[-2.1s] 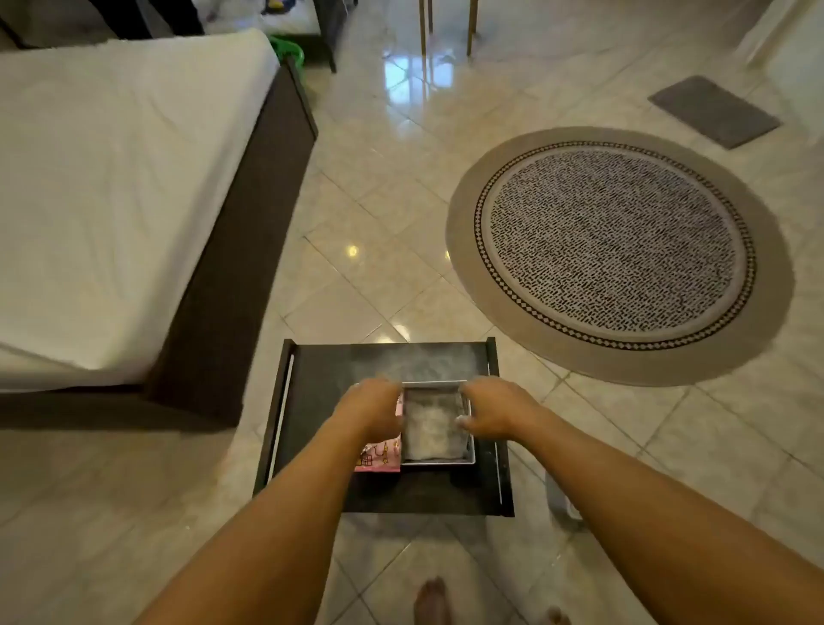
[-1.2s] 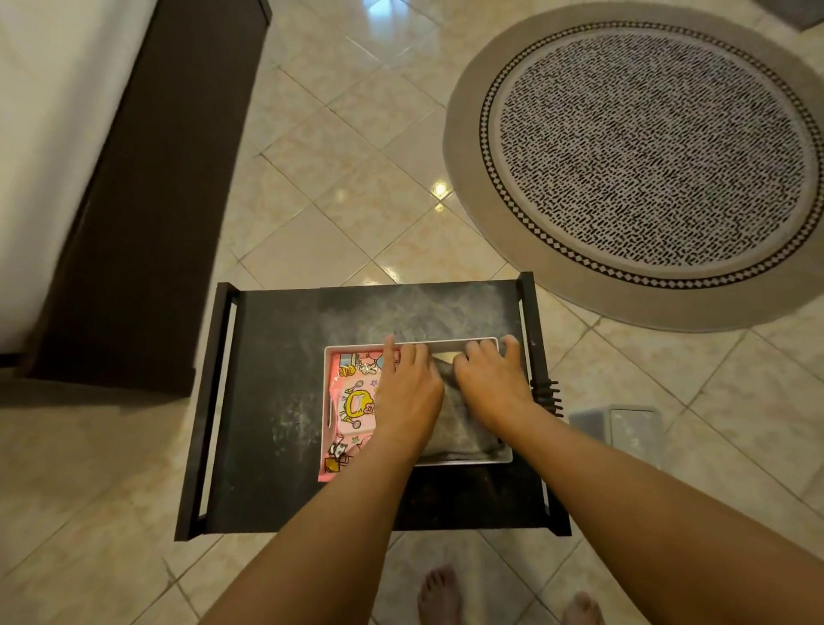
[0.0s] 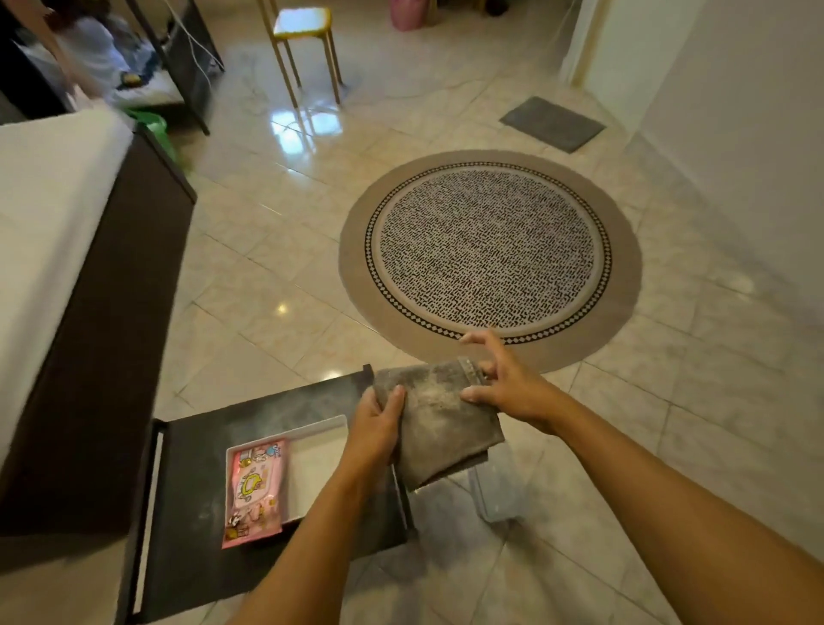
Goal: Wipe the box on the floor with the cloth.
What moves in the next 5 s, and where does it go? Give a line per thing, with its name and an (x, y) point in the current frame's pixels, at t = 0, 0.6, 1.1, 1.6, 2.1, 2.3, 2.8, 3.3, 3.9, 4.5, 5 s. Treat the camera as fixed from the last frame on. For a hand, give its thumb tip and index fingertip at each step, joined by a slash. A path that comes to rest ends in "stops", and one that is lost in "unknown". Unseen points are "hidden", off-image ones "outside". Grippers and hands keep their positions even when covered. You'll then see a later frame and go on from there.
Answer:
folded grey cloth: (438, 420) (487, 473) (488, 480) (492, 507) (485, 505) (477, 495) (479, 504) (483, 506) (481, 504) (471, 488) (471, 481)
small white lidded plastic box: (496, 483) (496, 483) (496, 483) (500, 523) (492, 514) (492, 506) (491, 504) (488, 499) (485, 491) (483, 497) (481, 498)
left hand: (405, 387)/(403, 383) (479, 471)/(466, 451) (478, 473)/(461, 453) (508, 514)/(505, 482) (508, 503)/(503, 473) (495, 486)/(489, 460) (503, 497)/(500, 470) (502, 503)/(501, 476) (501, 502)/(499, 473) (489, 483)/(483, 457) (489, 475)/(484, 449)
right hand: (464, 396)/(458, 350) (511, 468)/(494, 448) (513, 467)/(507, 442) (518, 512)/(514, 470) (512, 499)/(501, 458) (510, 498)/(502, 457) (509, 498)/(500, 456) (510, 502)/(499, 458) (507, 500)/(495, 456) (502, 495)/(494, 451) (498, 491)/(493, 450)

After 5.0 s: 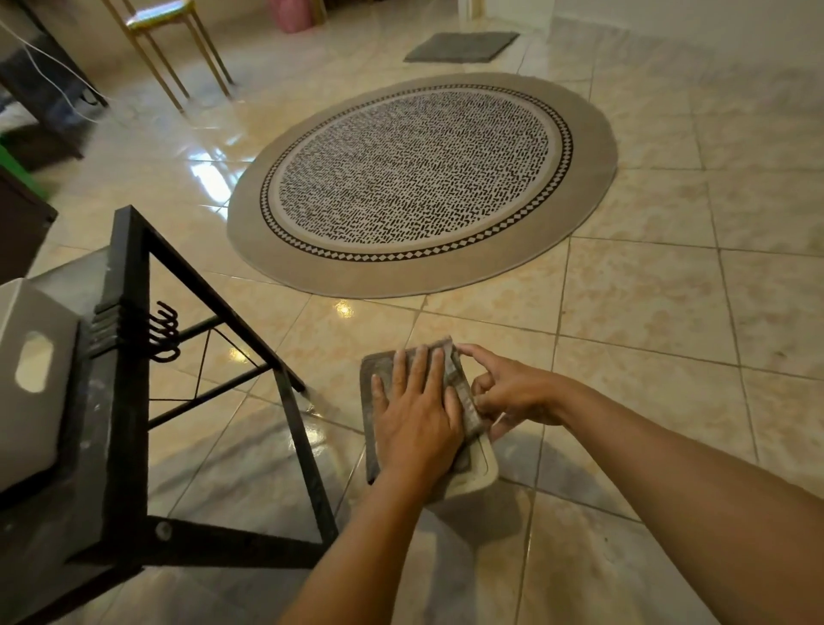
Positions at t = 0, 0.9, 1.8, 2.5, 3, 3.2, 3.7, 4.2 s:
folded grey cloth: (418, 406) (427, 421) (419, 404) (403, 395) (394, 392) (400, 394) (394, 390) (407, 397)
small white lidded plastic box: (457, 445) (453, 448) (447, 451) (442, 444) (435, 442) stops
left hand: (451, 386)/(432, 342) (466, 402)/(448, 357) (452, 397)/(440, 348) (435, 377)/(418, 336) (425, 373)/(403, 333) (434, 376)/(416, 334) (425, 374)/(399, 334) (447, 391)/(434, 344)
right hand: (477, 410)/(450, 343) (475, 412)/(447, 348) (468, 415)/(443, 348) (468, 412)/(444, 346) (460, 412)/(435, 349) stops

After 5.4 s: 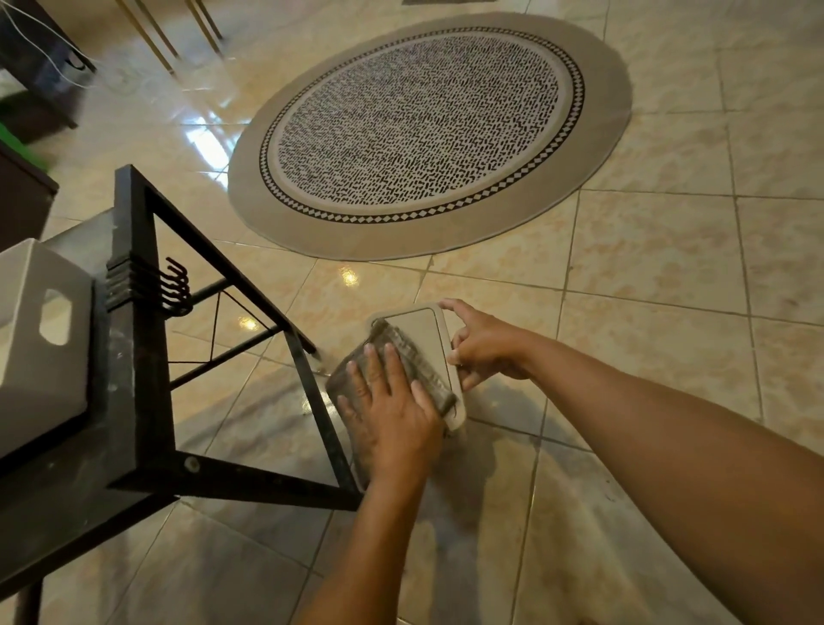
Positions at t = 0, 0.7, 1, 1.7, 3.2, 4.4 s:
folded grey cloth: (389, 393) (411, 399) (408, 403) (409, 366) (376, 355) (395, 386)
small white lidded plastic box: (422, 363) (419, 358) (418, 359) (439, 399) (422, 383) (407, 358)
left hand: (413, 382)/(381, 342) (453, 406)/(434, 352) (451, 400)/(426, 347) (445, 350)/(444, 309) (406, 333)/(383, 298) (429, 374)/(413, 329)
right hand: (456, 361)/(436, 301) (461, 363)/(435, 302) (459, 361)/(433, 301) (458, 365)/(435, 300) (448, 362)/(426, 301) (439, 368)/(424, 305)

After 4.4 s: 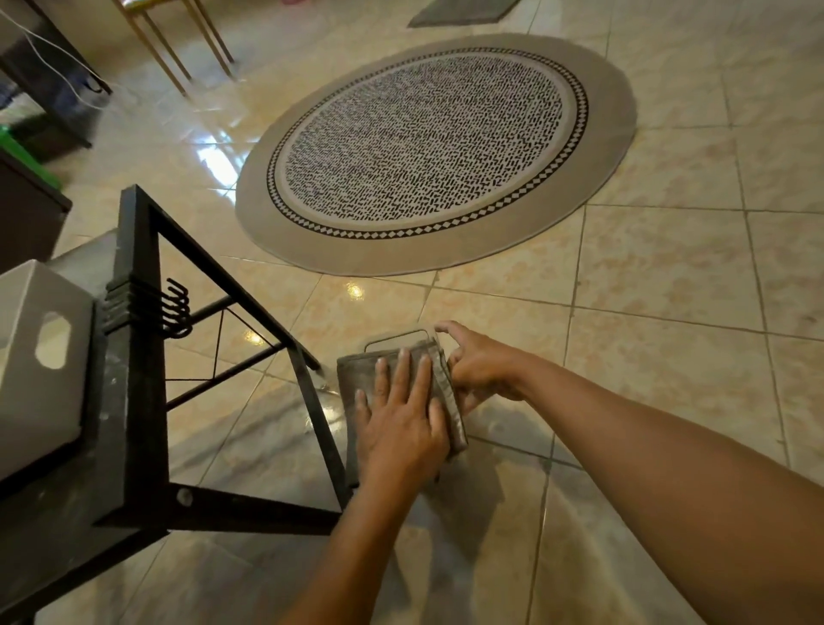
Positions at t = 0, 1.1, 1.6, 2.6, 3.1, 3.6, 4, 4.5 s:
folded grey cloth: (399, 406) (394, 406) (405, 398) (396, 384) (424, 374) (407, 378) (409, 370) (423, 384)
small white lidded plastic box: (412, 376) (418, 369) (446, 369) (444, 369) (413, 387) (430, 376) (427, 376) (407, 383)
left hand: (434, 394)/(418, 346) (431, 394)/(406, 350) (440, 398)/(438, 355) (436, 370)/(422, 325) (467, 369)/(459, 323) (454, 367)/(446, 321) (453, 355)/(451, 313) (463, 371)/(445, 327)
right hand: (445, 387)/(429, 321) (457, 380)/(443, 319) (455, 318)/(432, 309) (477, 364)/(451, 315) (485, 367)/(446, 316) (480, 361)/(450, 313) stops

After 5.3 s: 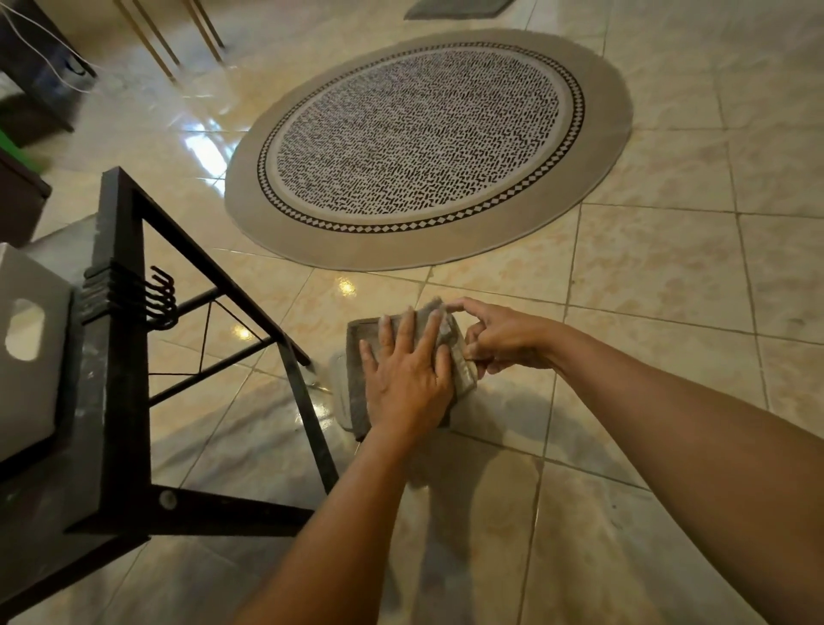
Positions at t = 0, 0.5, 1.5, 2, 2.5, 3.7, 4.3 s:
folded grey cloth: (408, 370) (392, 373) (384, 372) (399, 390) (388, 371) (389, 385) (373, 378)
left hand: (444, 346)/(434, 306) (429, 345)/(417, 307) (414, 341)/(395, 307) (436, 366)/(412, 326) (419, 346)/(401, 308) (427, 367)/(411, 324) (411, 356)/(396, 317)

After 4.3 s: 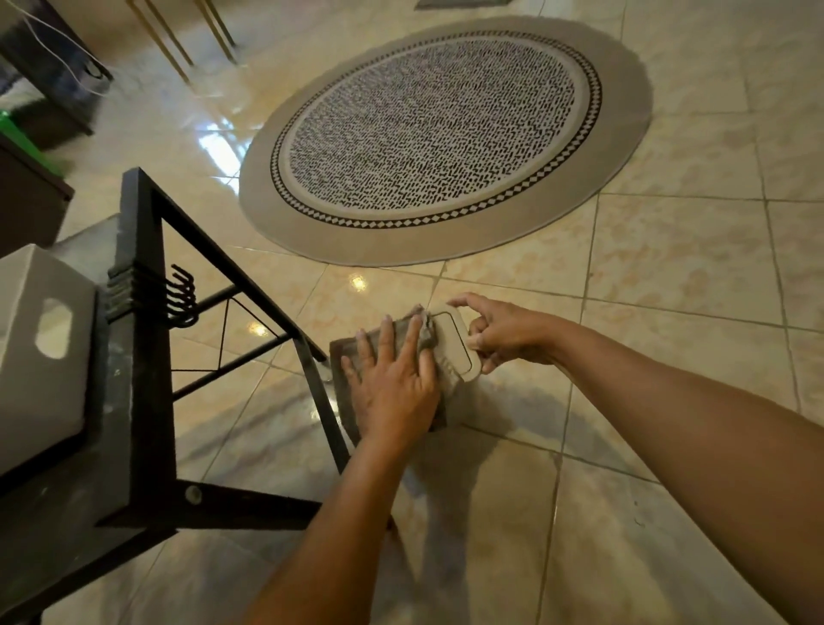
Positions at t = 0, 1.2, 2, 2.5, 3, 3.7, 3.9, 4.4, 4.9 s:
folded grey cloth: (389, 374) (406, 364) (387, 385) (403, 361) (370, 378) (403, 363) (399, 358) (420, 365) (410, 362)
small white lidded plastic box: (424, 363) (401, 369) (414, 362) (400, 364) (416, 357) (446, 357) (450, 360) (435, 347) (434, 347)
left hand: (427, 352)/(411, 312) (434, 335)/(418, 297) (419, 360)/(396, 320) (430, 341)/(416, 301) (396, 353)/(367, 315) (434, 346)/(427, 306) (431, 332)/(411, 297) (455, 333)/(436, 296) (447, 333)/(431, 298)
right hand: (474, 345)/(448, 301) (473, 348)/(441, 307) (468, 346)/(441, 302) (468, 350)/(441, 304) (467, 347)/(446, 301) (471, 316)/(453, 306) (482, 343)/(455, 308) (483, 360)/(457, 307) (466, 341)/(444, 289)

